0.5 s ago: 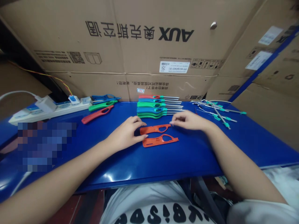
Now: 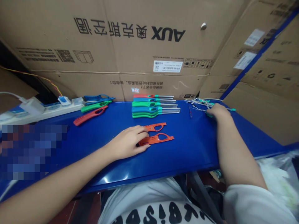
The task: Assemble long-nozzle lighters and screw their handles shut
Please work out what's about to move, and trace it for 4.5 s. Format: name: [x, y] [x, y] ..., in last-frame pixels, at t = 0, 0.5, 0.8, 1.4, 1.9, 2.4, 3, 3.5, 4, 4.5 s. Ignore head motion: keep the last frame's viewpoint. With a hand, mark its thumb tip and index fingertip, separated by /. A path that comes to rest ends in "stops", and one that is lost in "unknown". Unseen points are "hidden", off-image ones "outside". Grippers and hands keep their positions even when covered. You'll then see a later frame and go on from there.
orange handle shell half (base): [156, 139] [149, 136] [147, 134] [143, 132] stops
metal nozzle with teal tip and white tube: [204, 114] [192, 113] [184, 113] [165, 126] [167, 125] [166, 125] [166, 126] [166, 128] [167, 129] [166, 131]
left hand: [148, 145]/[148, 141] [140, 140]/[142, 135] [140, 138]/[142, 136] [137, 137]/[140, 126] [141, 138]/[142, 134] [138, 136]/[140, 132] [143, 131]/[147, 121] [143, 129]/[145, 127] [143, 130]/[145, 130] [142, 131]/[144, 131]

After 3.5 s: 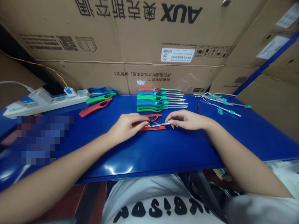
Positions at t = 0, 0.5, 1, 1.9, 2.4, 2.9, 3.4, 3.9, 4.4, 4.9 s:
left hand: [148, 123]/[150, 121] [148, 124]/[149, 124] [146, 125]/[148, 126] [145, 124]/[146, 125] [145, 131]/[144, 130] [149, 134]/[151, 128] [151, 135]/[154, 131] [150, 135]/[153, 131] [150, 136]/[157, 135] [150, 136]/[156, 134]
right hand: [168, 123]/[166, 125] [169, 127]/[169, 126] [167, 128]/[168, 129] [168, 126]/[171, 130] [167, 125]/[170, 130] [160, 128]/[160, 129] [158, 129]/[160, 133] [164, 134]/[165, 133] [165, 132]/[163, 133] [160, 132]/[165, 134]

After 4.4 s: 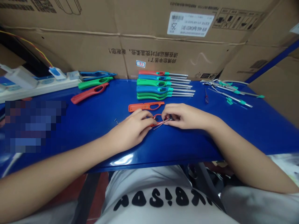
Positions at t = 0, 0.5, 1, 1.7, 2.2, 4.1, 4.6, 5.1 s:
metal nozzle with teal tip and white tube: [175, 119] [176, 117] [175, 116] [175, 116] [175, 117] [184, 117] [179, 117] [177, 118]
small teal plastic trigger: [230, 101] [230, 101] [230, 101] [230, 101] [230, 101] hidden [160, 115] [156, 119]
left hand: [152, 126]/[159, 125] [151, 126]/[157, 125] [150, 125]/[156, 124] [150, 125]/[156, 125] [150, 125]/[156, 125] [149, 122]/[155, 120] [147, 123]/[155, 114] [150, 124]/[154, 118]

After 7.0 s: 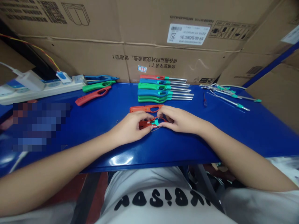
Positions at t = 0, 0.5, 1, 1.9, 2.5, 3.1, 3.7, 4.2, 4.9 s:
metal nozzle with teal tip and white tube: [176, 120] [175, 121] [174, 121] [175, 121] [183, 118] [185, 119] stops
small silver metal lever: hidden hidden hidden hidden hidden hidden hidden [213, 92] [150, 106]
left hand: [153, 126]/[156, 120] [153, 121]/[154, 120] [150, 119]/[155, 118] [148, 128]/[154, 121] [149, 126]/[153, 127] [149, 125]/[152, 125] [148, 125]/[153, 126] [149, 125]/[154, 125] [154, 112]/[155, 108]
right hand: [160, 125]/[159, 121] [166, 126]/[164, 121] [167, 124]/[164, 124] [167, 124]/[165, 125] [184, 98]/[182, 98] [216, 93]/[220, 90] [211, 92]/[210, 89] [214, 93]/[212, 92] [155, 110]/[157, 109]

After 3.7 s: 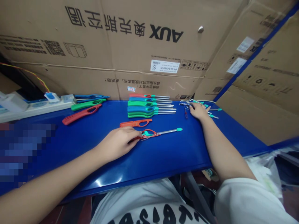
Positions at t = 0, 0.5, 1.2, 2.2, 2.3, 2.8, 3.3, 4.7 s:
small silver metal lever: hidden [192, 106] [139, 122] [138, 125] [138, 126] [137, 129] stops
left hand: [138, 139]/[143, 139] [139, 139]/[143, 139] [142, 127]/[144, 123] unknown
right hand: [190, 106]/[189, 104] [193, 107]/[192, 106] [143, 125]/[146, 124] [144, 136]/[148, 135] [144, 133]/[148, 133] [144, 130]/[145, 131] [145, 127]/[147, 130] [144, 128]/[148, 130]

